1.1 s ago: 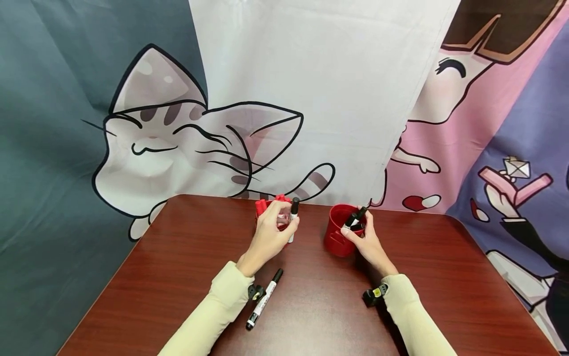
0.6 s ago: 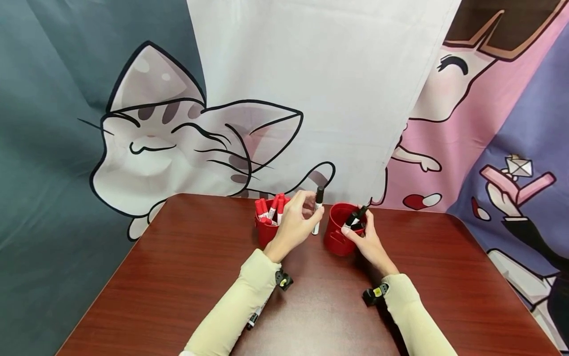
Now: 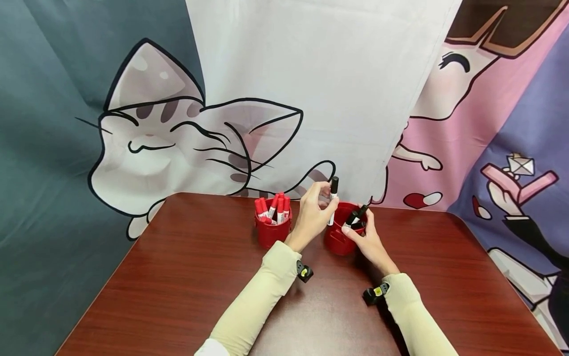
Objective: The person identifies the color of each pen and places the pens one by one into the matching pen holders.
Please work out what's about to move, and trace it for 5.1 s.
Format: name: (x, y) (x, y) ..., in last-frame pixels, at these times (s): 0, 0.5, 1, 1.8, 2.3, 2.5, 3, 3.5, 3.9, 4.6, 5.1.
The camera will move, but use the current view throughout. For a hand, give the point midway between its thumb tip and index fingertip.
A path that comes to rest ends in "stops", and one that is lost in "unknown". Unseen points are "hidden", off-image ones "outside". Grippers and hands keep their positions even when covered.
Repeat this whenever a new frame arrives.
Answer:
black-capped white marker: (333, 202) (339, 197) (340, 211) (337, 217) stops
black-capped white marker: (261, 307) (261, 307) (261, 307) (261, 307) (261, 307) (261, 307) (261, 307) (261, 307) (261, 302) (263, 288) (271, 271)
left hand: (335, 193) (342, 189) (343, 204) (332, 210) (313, 223) (305, 234) (280, 267) (267, 288) (267, 290) (271, 275) (279, 260)

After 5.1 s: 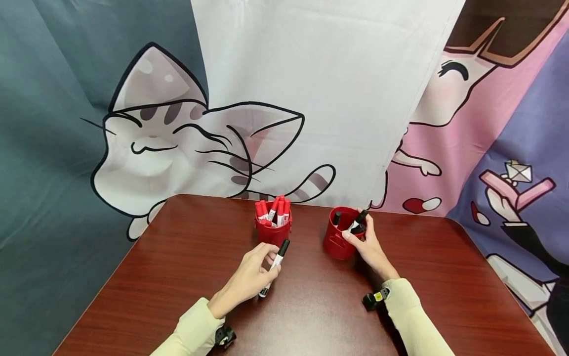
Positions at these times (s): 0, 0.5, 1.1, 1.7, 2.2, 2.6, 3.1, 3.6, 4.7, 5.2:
black-capped white marker: (275, 267) (278, 258) (282, 253) (303, 232) (320, 217) (338, 208) (345, 209) (345, 218) (338, 215) (338, 214)
left hand: (279, 262) (278, 254) (284, 251) (305, 229) (324, 214) (341, 204) (348, 204) (349, 215) (343, 220) (341, 220)

